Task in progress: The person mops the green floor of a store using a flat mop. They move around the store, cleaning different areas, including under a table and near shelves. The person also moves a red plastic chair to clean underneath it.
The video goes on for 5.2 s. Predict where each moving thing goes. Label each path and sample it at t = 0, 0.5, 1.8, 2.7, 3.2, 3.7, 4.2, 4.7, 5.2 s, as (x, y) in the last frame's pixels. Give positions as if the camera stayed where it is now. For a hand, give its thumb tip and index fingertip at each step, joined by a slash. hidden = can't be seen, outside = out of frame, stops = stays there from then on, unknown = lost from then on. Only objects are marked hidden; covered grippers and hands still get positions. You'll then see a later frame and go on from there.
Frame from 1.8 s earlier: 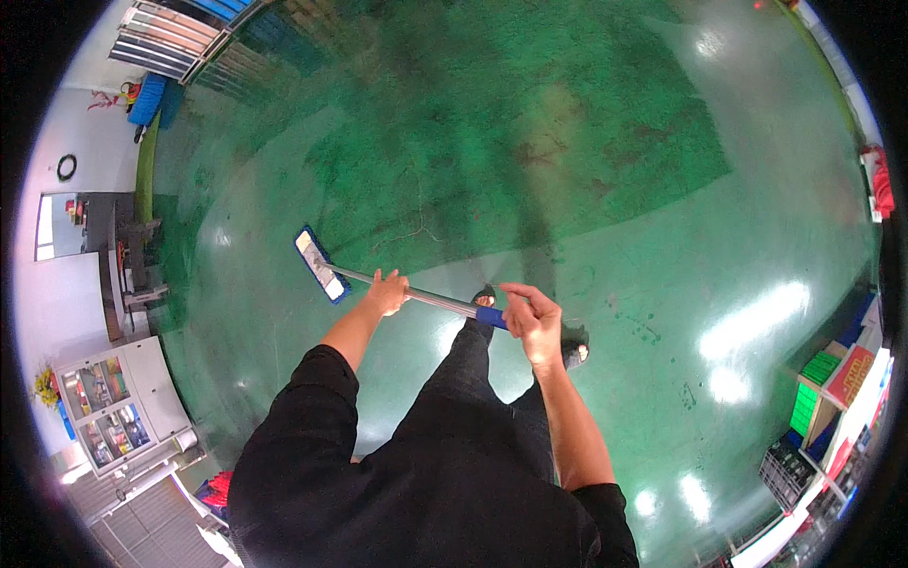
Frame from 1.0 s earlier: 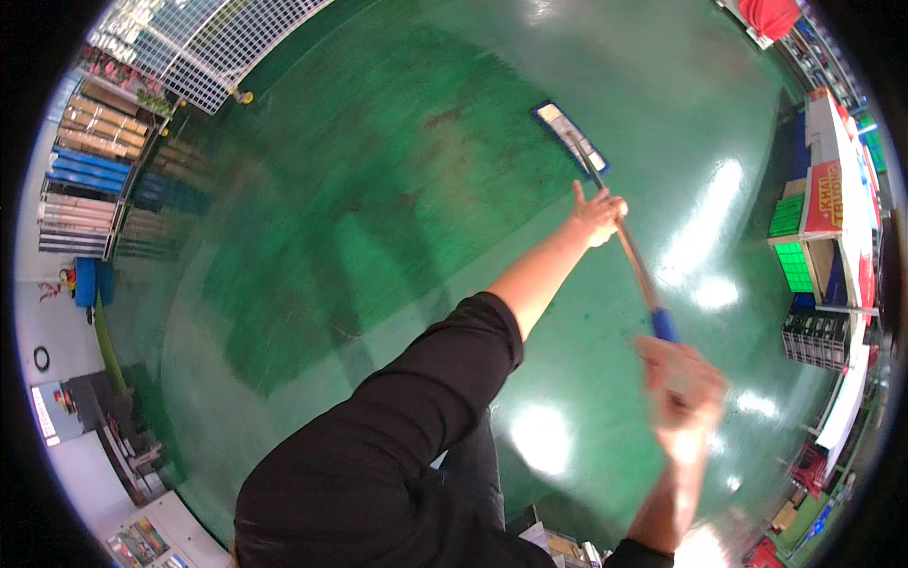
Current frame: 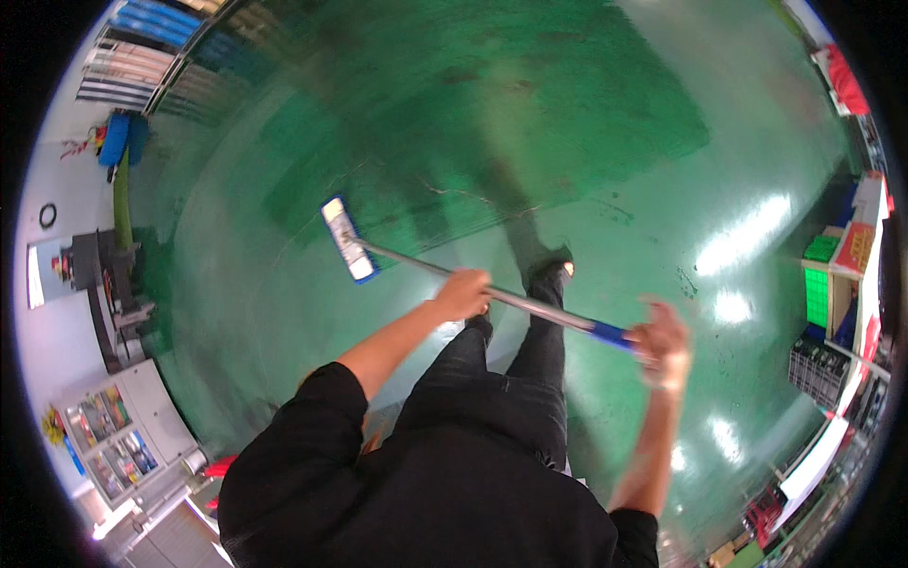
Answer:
flat mop with metal pole and blue grip: (437, 270) (444, 299) (658, 387) (644, 462) (764, 425) (750, 470) (688, 541) (712, 489) (724, 429)
left hand: (485, 296)/(482, 289) (490, 316)/(487, 304) (676, 411)/(677, 396) (605, 428)/(617, 415) (736, 388)/(746, 383) (731, 449)/(736, 444) (668, 529)/(674, 528) (678, 510)/(683, 507) (697, 387)/(702, 386)
right hand: (654, 316)/(644, 299) (652, 333)/(642, 319) (779, 491)/(788, 474) (724, 521)/(725, 512) (765, 505)/(771, 500) (735, 545)/(738, 540) outside outside (720, 509)/(724, 503)

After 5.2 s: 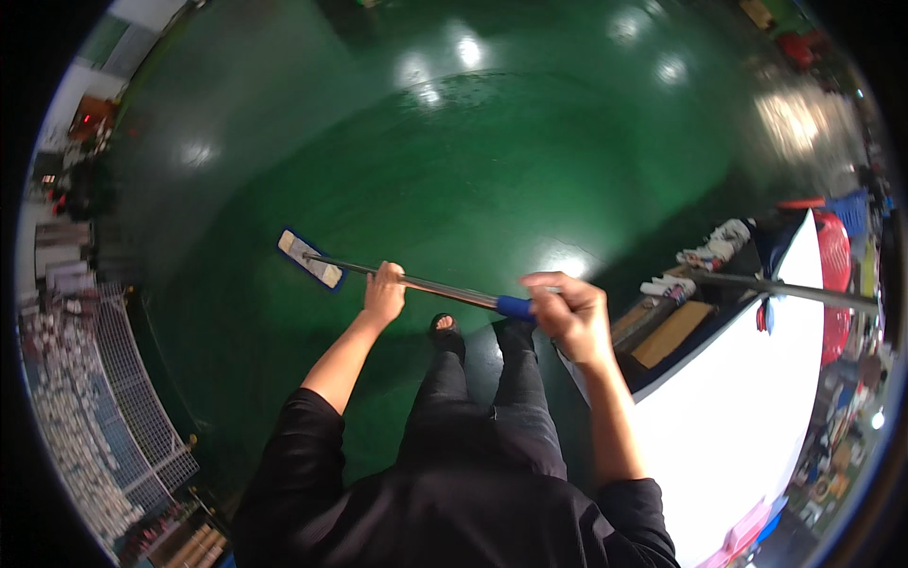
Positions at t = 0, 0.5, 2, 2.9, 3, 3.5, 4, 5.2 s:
flat mop with metal pole and blue grip: (414, 283) (741, 296) (537, 403) (695, 371) (679, 384) (597, 463) (566, 520) (429, 562)
left hand: (406, 284)/(405, 275) (715, 291)/(719, 281) (519, 385)/(523, 377) (664, 348)/(685, 338) (646, 358)/(672, 352) (584, 422)/(603, 422) (550, 488)/(561, 485) (427, 529)/(423, 529)
right hand: (550, 294)/(536, 283) (831, 420)/(828, 414) (742, 458)/(746, 437) (714, 493)/(720, 477) (688, 514)/(695, 498) outside outside outside

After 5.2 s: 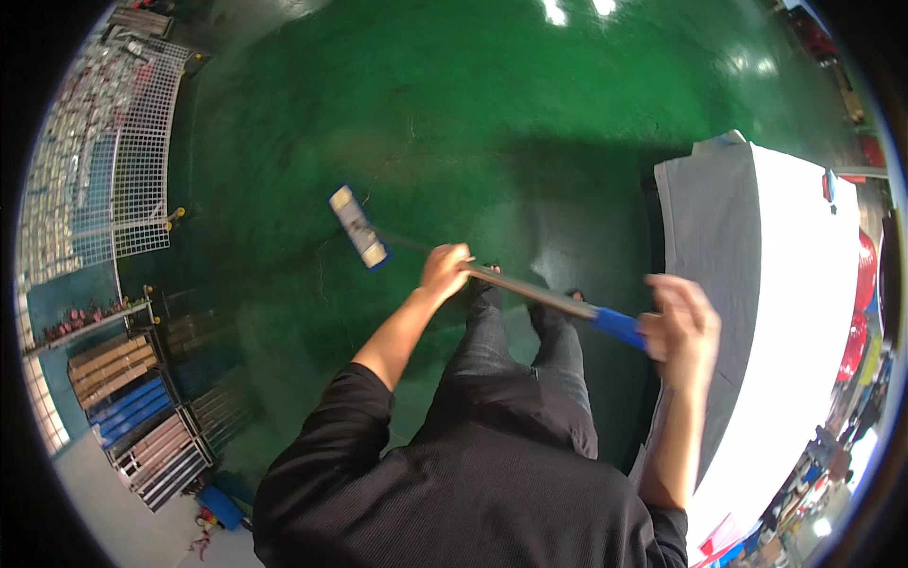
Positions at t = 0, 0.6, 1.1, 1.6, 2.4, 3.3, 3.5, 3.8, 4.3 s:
flat mop with metal pole and blue grip: (482, 274) (641, 336) (720, 437) (697, 455) (616, 564) (627, 489) (639, 470) (636, 533) outside
left hand: (468, 267)/(466, 259) (602, 298)/(615, 287) (709, 405)/(709, 400) (679, 411)/(680, 408) (607, 537)/(609, 539) (613, 451)/(614, 453) (626, 427)/(627, 424) (629, 495)/(633, 495) (595, 557)/(599, 552)
right hand: (672, 297)/(663, 287) (734, 454)/(737, 445) (743, 566)/(753, 555) outside outside outside (603, 567)/(608, 565) outside outside

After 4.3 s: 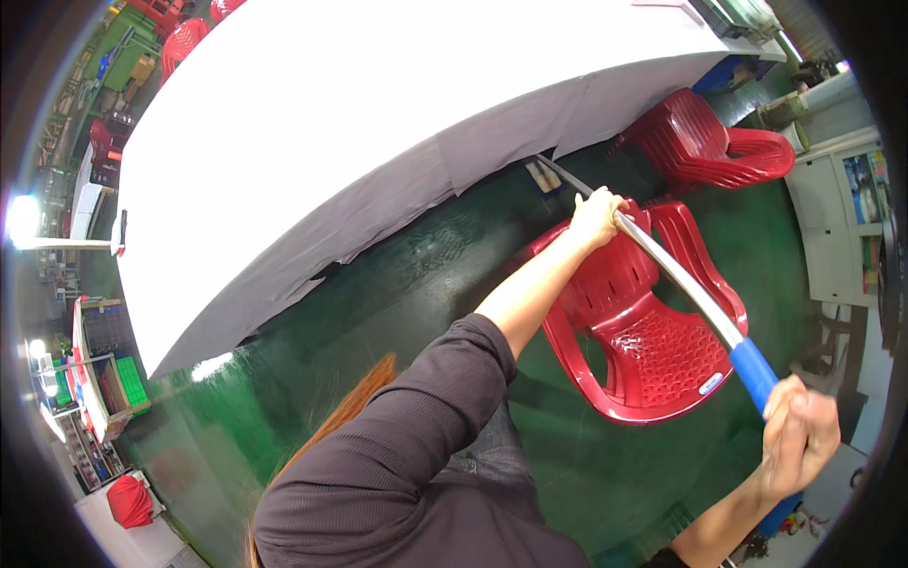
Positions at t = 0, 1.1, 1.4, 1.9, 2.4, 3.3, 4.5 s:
flat mop with metal pole and blue grip: (631, 229) (326, 491) (409, 465) (552, 395) (327, 477) (491, 487) (343, 555)
stack of red plastic armchairs: (627, 310) (627, 310) (627, 310) (627, 310) (627, 310) (627, 310) (592, 300)
left hand: (632, 221)/(623, 211) (338, 464)/(336, 463) (428, 428)/(423, 423) (571, 349)/(561, 350) (342, 447)/(341, 452) (497, 423)/(497, 415) (348, 528)/(343, 521)
right hand: (798, 416)/(797, 400) (347, 519)/(335, 511) (576, 548)/(578, 520) unknown

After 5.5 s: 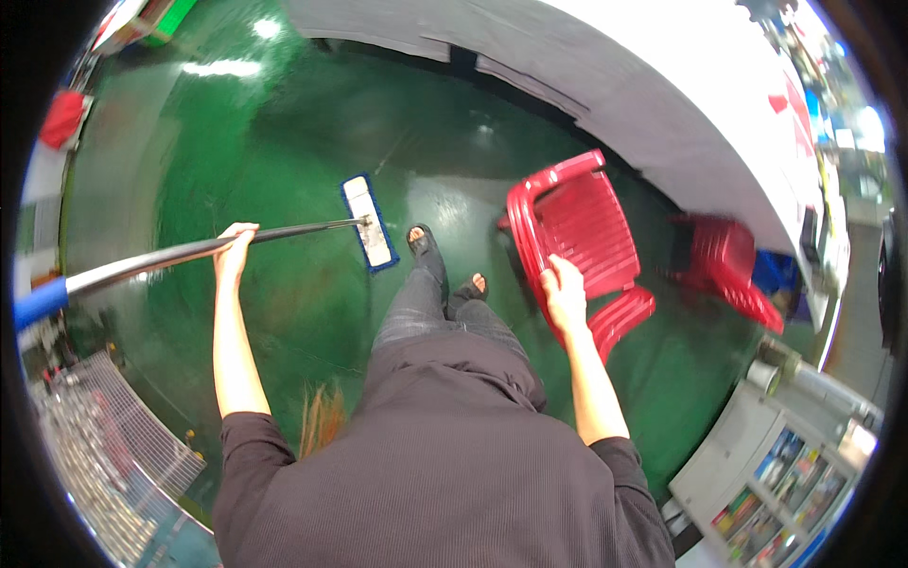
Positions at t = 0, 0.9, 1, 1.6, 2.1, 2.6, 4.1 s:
flat mop with metal pole and blue grip: (210, 247) (213, 267) (212, 272) (268, 264) (266, 258) (280, 241) (450, 380)
stack of red plastic armchairs: (579, 248) (563, 195) (556, 173) (436, 100) (342, 77) (352, 101) (352, 101)
left hand: (251, 232)/(254, 228) (244, 247)/(247, 243) (243, 248)/(246, 246) (259, 277)/(259, 274) (257, 261)/(254, 261) (299, 197)/(300, 197) (447, 369)/(441, 363)
right hand: (543, 275)/(557, 259) (612, 265)/(602, 272) (614, 227)/(603, 239) (494, 59)/(492, 73) (398, 69)/(396, 80) (430, 64)/(429, 57) (525, 333)/(510, 326)

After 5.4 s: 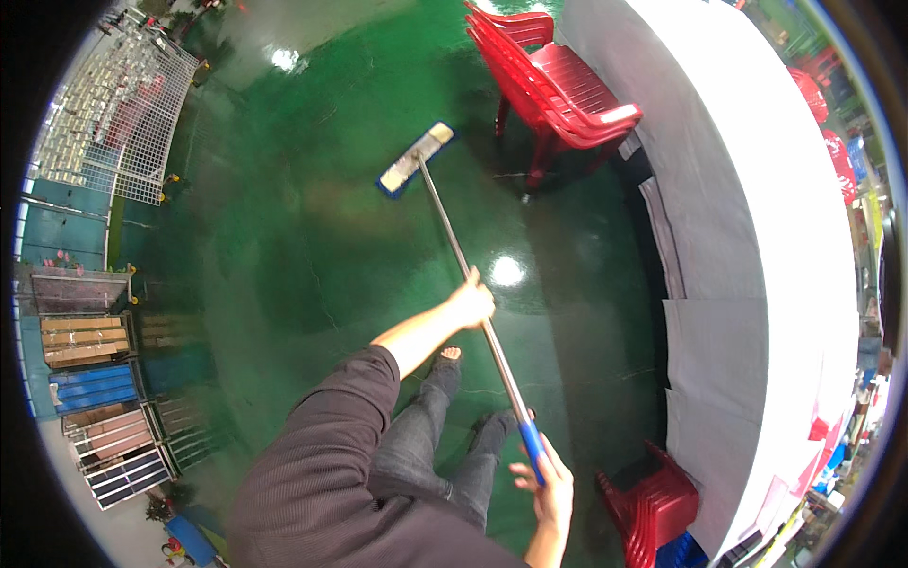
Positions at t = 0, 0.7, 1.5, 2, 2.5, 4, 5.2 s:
flat mop with metal pole and blue grip: (465, 270) (594, 466) (641, 508) (657, 532) outside (543, 358) (521, 367)
stack of red armless plastic chairs: (653, 508) (653, 508) (653, 508) (653, 508) (653, 508) (671, 492) (739, 428)
left hand: (481, 321)/(475, 316) (599, 504)/(587, 495) (625, 480)/(624, 476) (637, 511)/(633, 503) outside (588, 336)/(569, 358) (573, 345)/(560, 361)
right hand: (542, 455)/(541, 437) outside outside outside unknown

